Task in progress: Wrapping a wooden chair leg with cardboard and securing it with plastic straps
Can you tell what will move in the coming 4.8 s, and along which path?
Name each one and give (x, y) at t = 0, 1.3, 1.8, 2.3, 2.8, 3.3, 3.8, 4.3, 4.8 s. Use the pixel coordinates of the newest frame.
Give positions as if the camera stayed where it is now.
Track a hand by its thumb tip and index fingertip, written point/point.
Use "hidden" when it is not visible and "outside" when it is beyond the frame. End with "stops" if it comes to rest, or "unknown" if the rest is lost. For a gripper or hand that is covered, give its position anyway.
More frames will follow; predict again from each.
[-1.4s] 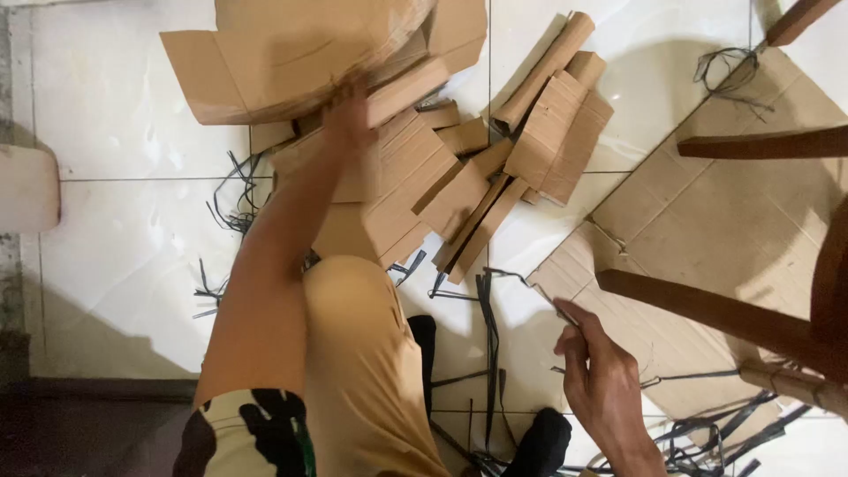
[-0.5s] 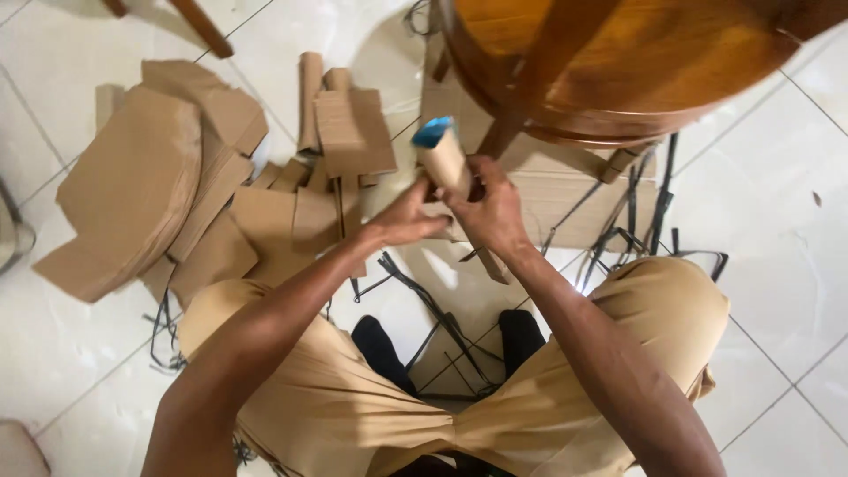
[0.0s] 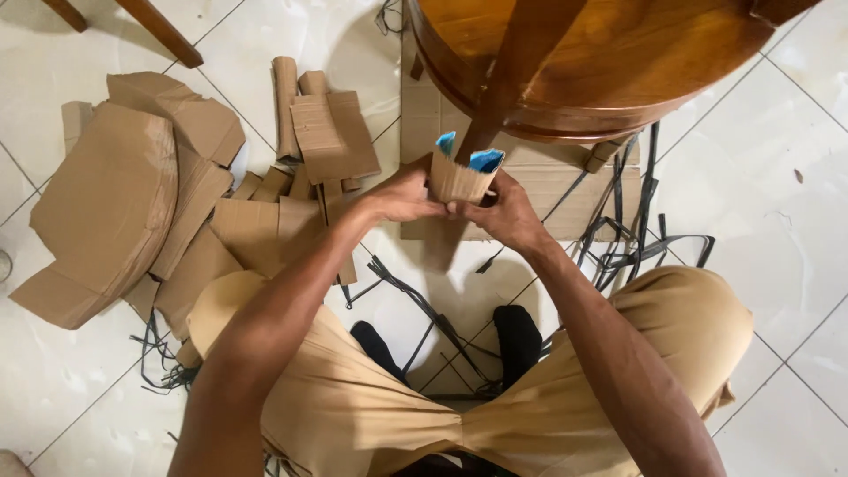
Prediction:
folded cardboard sleeve with blue lining: (464, 176) (468, 164) (481, 147) (485, 146) (488, 140) (482, 150) (479, 164) stops
short black plastic strap: (493, 256) (512, 214) (502, 207) (487, 208) (495, 208) (512, 230) (515, 203) (514, 195) (460, 141)
left hand: (449, 213)/(452, 173) (441, 162)/(430, 130) (482, 161)/(465, 124) (478, 144)/(485, 134) (485, 155)/(488, 114) (482, 162)/(482, 124) (485, 164)/(484, 134) (471, 142)/(476, 125) (462, 132)/(466, 127)
right hand: (454, 205)/(467, 180) (502, 165)/(533, 140) (505, 152)/(517, 142) (476, 162)/(501, 146) (471, 155)/(495, 135) (560, 200)/(553, 190) (537, 200)/(531, 202) (540, 137)/(536, 146) (509, 149)/(512, 148)

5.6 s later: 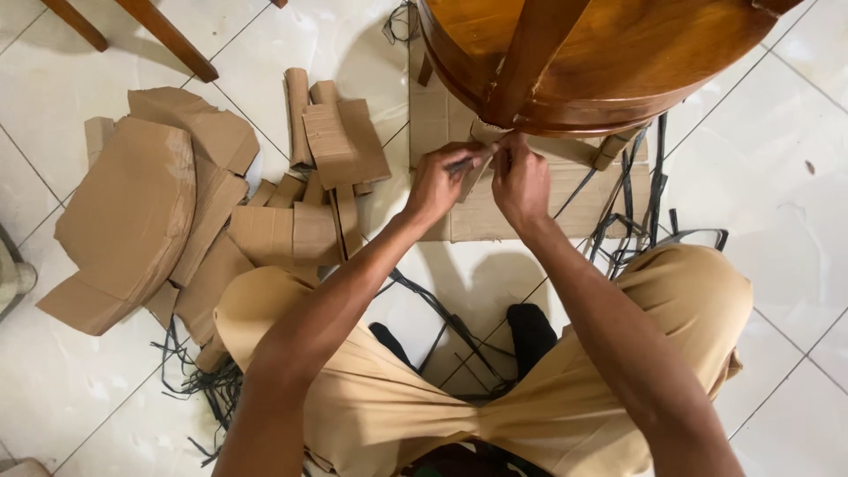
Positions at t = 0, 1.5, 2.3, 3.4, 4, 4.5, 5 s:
short black plastic strap: (469, 160) (472, 163) (476, 175) (497, 158) stops
left hand: (480, 162)/(488, 159) (492, 191)/(499, 186) (472, 165)/(468, 178) (456, 141)/(455, 143) (452, 130)/(454, 130) stops
right hand: (496, 147)/(498, 154) (482, 173)/(474, 158) (488, 165)/(482, 163) (527, 156)/(509, 160) (560, 147)/(553, 158) (567, 147)/(563, 143) (504, 171)/(503, 163)

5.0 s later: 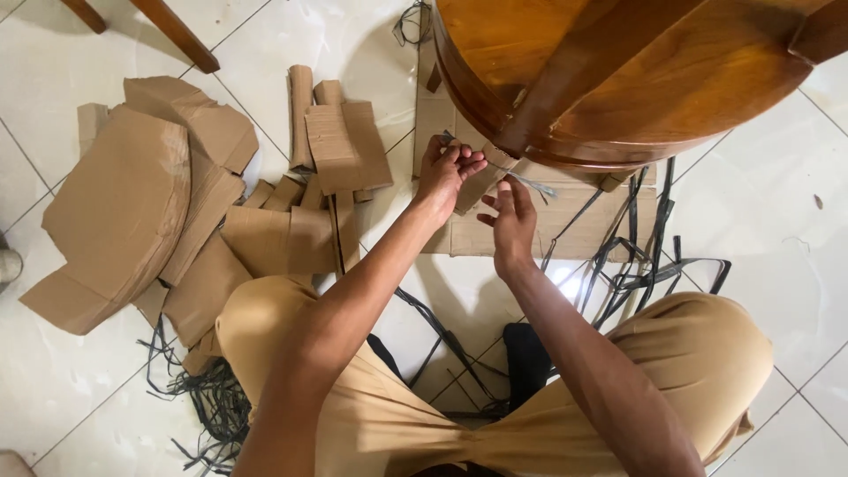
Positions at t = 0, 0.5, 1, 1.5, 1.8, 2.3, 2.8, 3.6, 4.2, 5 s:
left hand: (455, 144)/(453, 144) (455, 145)/(454, 144) (455, 139)/(455, 141) (457, 134)/(458, 138) (444, 138)/(448, 143) (484, 192)/(486, 192) (479, 173)/(494, 165) (497, 178)/(495, 171) (497, 170)/(496, 171) (423, 258)/(468, 260)
right hand: (507, 185)/(505, 176) (527, 168)/(520, 176) (519, 172)/(516, 177) (532, 178)/(528, 179) (520, 177)/(514, 182) (499, 171)/(497, 171) (497, 178)/(487, 175) (507, 173)/(511, 174) (504, 172)/(504, 178) (428, 238)/(423, 222)

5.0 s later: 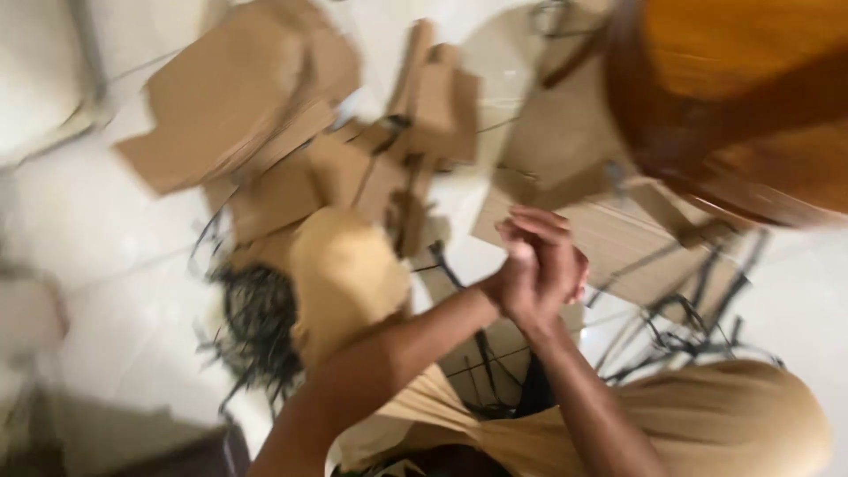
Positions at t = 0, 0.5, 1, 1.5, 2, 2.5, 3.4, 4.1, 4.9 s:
thin black plastic strap: hidden hidden hidden hidden hidden (220, 347) (593, 248) (605, 230) (611, 170)
left hand: (525, 248)/(566, 266) (373, 398)/(409, 351) (332, 344)/(324, 329) (278, 373)/(268, 353) (313, 356)/(309, 355) (193, 344)/(219, 333) (577, 193)/(576, 148) (601, 190)/(605, 161) (586, 165)/(599, 162)
right hand: (550, 231)/(547, 214) (338, 402)/(309, 394) (312, 382)/(297, 369) (341, 354)/(338, 345) (331, 358)/(328, 350) (332, 363)/(328, 356) (611, 248)/(610, 250) (603, 188)/(618, 177) (631, 223)/(629, 212)

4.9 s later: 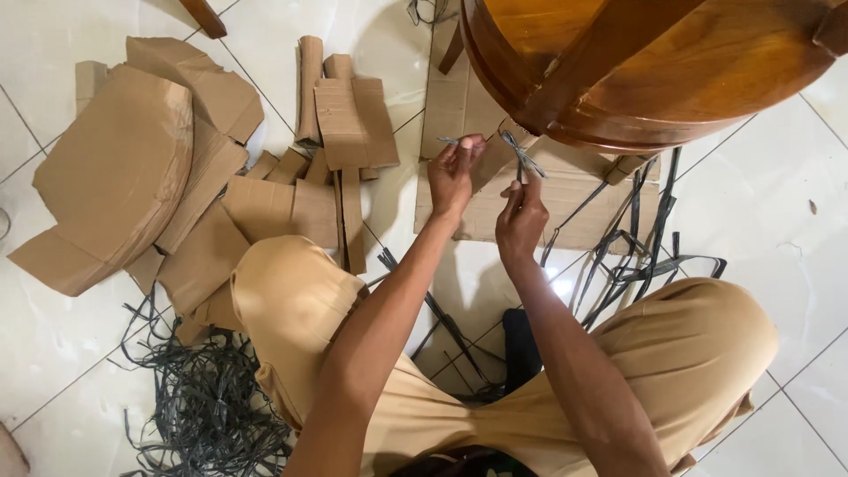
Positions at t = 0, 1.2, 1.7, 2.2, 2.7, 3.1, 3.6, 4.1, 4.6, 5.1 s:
thin black plastic strap: (488, 140) (499, 191) (492, 167) (495, 170) (494, 172) (496, 169) (497, 160) (502, 163) (492, 160) (497, 166)
left hand: (465, 142)/(477, 137) (502, 194)/(500, 192) (485, 166)/(489, 161) (488, 167)/(481, 165) (491, 176)/(489, 176) (487, 161)/(487, 163) (455, 133)/(457, 138) (496, 160)/(494, 159) stops
right hand: (518, 183)/(514, 174) (491, 174)/(485, 165) (501, 173)/(493, 167) (499, 172)/(505, 175) (499, 174)/(500, 180) (504, 170)/(503, 175) (550, 165)/(539, 172) (547, 155)/(536, 164) (536, 182)/(539, 178) (509, 172)/(517, 162)

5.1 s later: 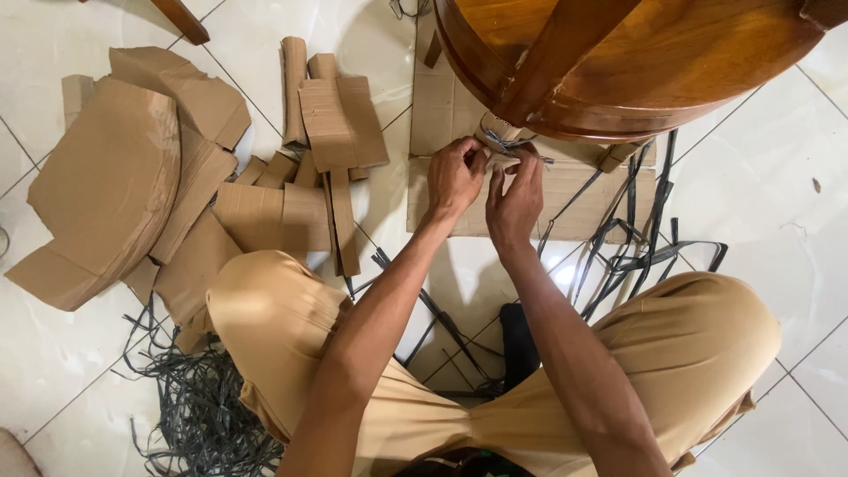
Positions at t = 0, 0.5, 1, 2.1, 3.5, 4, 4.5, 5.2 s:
left hand: (485, 154)/(483, 158) (487, 157)/(487, 158) (490, 161)/(487, 164) (488, 167)/(484, 161) (434, 352)/(429, 330) (310, 432)/(298, 425) (310, 428)/(305, 425) (296, 430)/(299, 430)
right hand: (499, 166)/(508, 155) (482, 174)/(478, 180) (492, 167)/(490, 172) (493, 164)/(494, 164) unknown

